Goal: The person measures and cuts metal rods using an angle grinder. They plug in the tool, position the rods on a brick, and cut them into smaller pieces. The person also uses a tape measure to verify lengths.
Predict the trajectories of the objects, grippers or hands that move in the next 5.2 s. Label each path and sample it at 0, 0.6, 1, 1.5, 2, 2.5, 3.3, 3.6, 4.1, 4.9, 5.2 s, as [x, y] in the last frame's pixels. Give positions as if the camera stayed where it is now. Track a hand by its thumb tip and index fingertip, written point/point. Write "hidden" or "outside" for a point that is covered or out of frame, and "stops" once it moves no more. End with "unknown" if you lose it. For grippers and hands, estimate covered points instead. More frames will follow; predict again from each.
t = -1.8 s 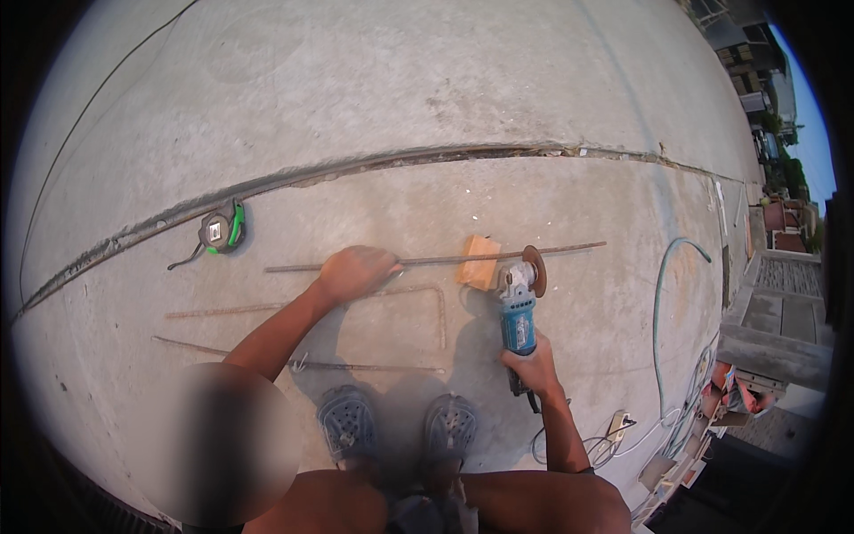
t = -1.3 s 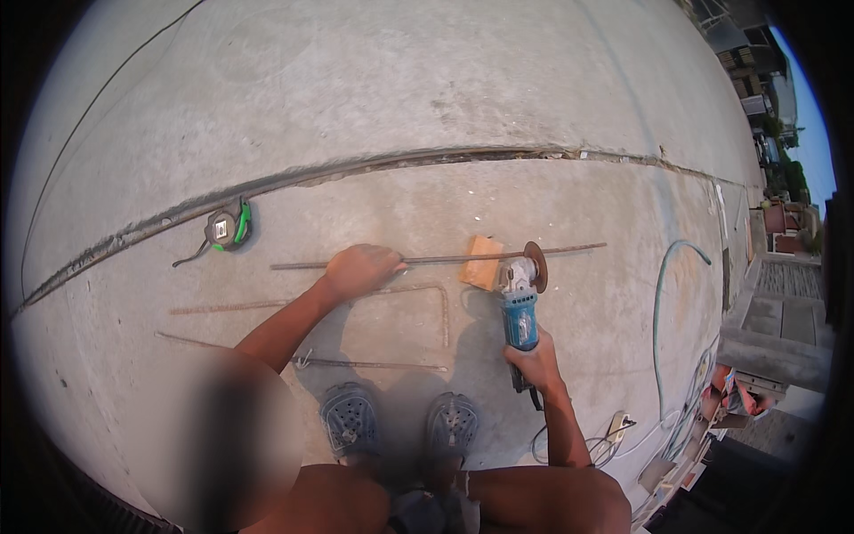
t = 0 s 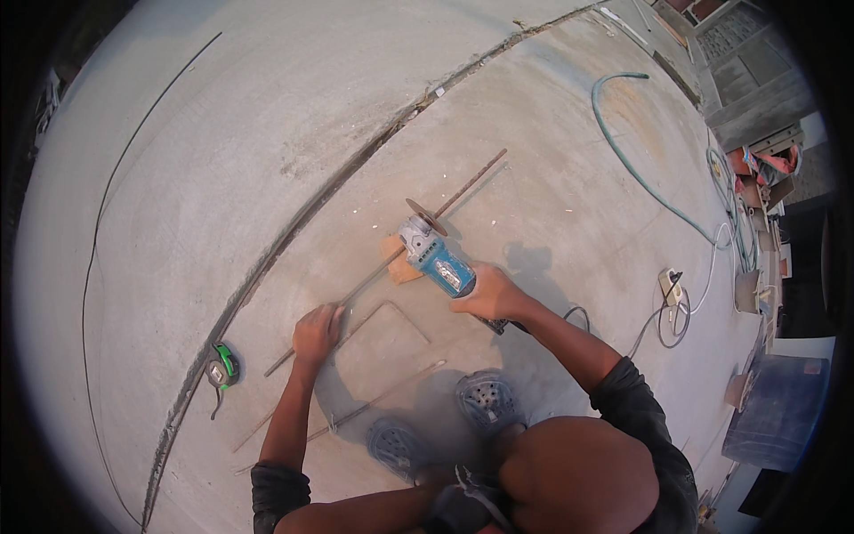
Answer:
blue angle grinder: [443, 267] [430, 267] [429, 268] [430, 268] [431, 267] [431, 268] [433, 271] [429, 266] stops
right hand: [453, 306]/[462, 288] [438, 306]/[447, 287] [437, 307]/[445, 287] [438, 305]/[447, 286] [439, 306]/[448, 287] [439, 307]/[448, 289] [441, 310]/[449, 291] [437, 306]/[444, 288] stops

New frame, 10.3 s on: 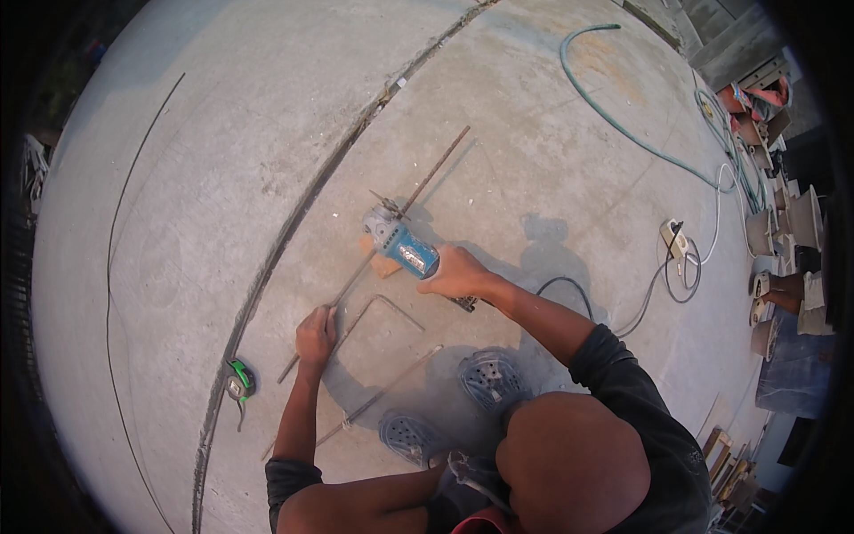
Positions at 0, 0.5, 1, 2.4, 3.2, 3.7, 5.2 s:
blue angle grinder: [411, 251] [413, 252] [414, 253] [414, 254] [414, 252] [411, 250] [459, 266]
right hand: [422, 289]/[432, 267] [423, 290]/[432, 268] [423, 290]/[432, 268] [424, 290]/[433, 268] [424, 288]/[433, 266] [423, 288]/[432, 265] [466, 308]/[469, 283]

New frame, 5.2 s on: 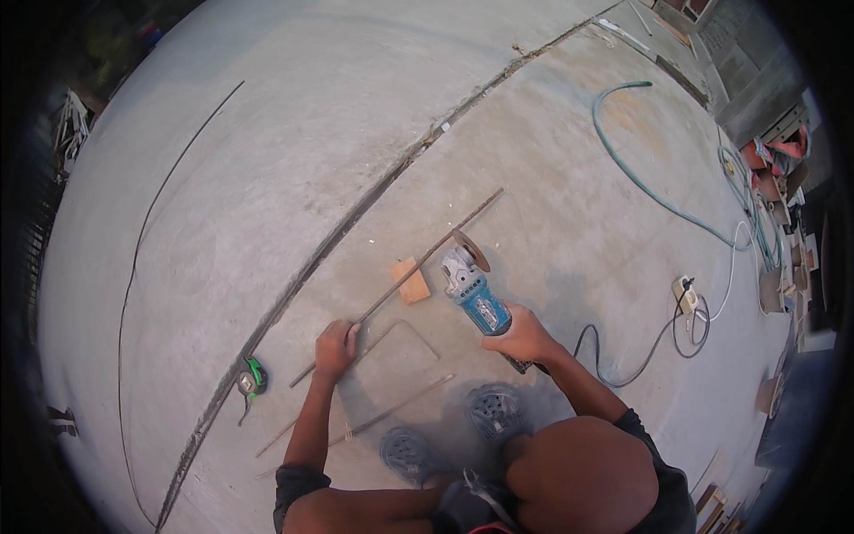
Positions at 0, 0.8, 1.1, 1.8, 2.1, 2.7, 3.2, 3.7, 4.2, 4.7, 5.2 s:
blue angle grinder: [482, 303] [562, 299] [559, 298] [546, 303] [549, 305] [554, 304] [542, 314] [517, 299] [478, 290] [447, 286] [452, 291]
long dark rebar rod: [398, 286] [380, 247] [346, 231] [325, 226] stops
L-shaped metal rod: [350, 367] [350, 367] [350, 367] [350, 367] [350, 367] [360, 370] [389, 286] [400, 275] [403, 274] [396, 279] [394, 285]
small orange brick: [410, 280] [410, 280] [410, 280] [396, 260] [405, 264] stops
left hand: [354, 328]/[348, 331] [340, 285]/[335, 278] [315, 269]/[311, 262] [428, 273]/[385, 235] [417, 280]/[374, 256] [324, 408]/[317, 401] [364, 320]/[363, 311] [377, 300]/[369, 305] [374, 305]/[368, 305] [364, 311]/[358, 317] [364, 317]/[360, 318]
right hand: [483, 341]/[489, 320] [556, 334]/[558, 329] [554, 335]/[556, 328] [545, 342]/[547, 335] [546, 343]/[546, 334] [549, 343]/[550, 335] [539, 355]/[541, 345] [517, 338]/[519, 328] [481, 325]/[484, 310] [455, 321]/[461, 304] [460, 325]/[467, 307]

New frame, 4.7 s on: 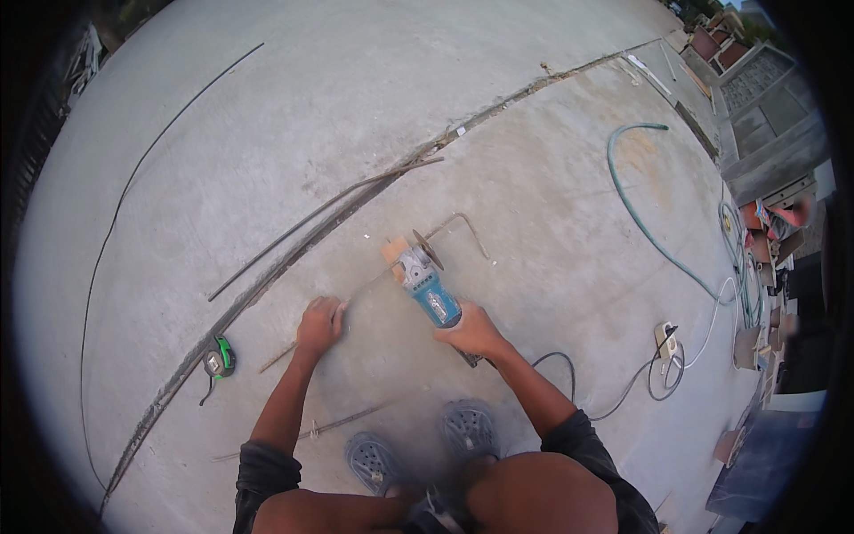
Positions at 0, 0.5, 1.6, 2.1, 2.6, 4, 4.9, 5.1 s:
blue angle grinder: [434, 296] [437, 302] [430, 290] [415, 280] stops
right hand: [436, 333]/[444, 316] [441, 337]/[450, 319] [431, 326]/[441, 312] [419, 319]/[430, 306] stops

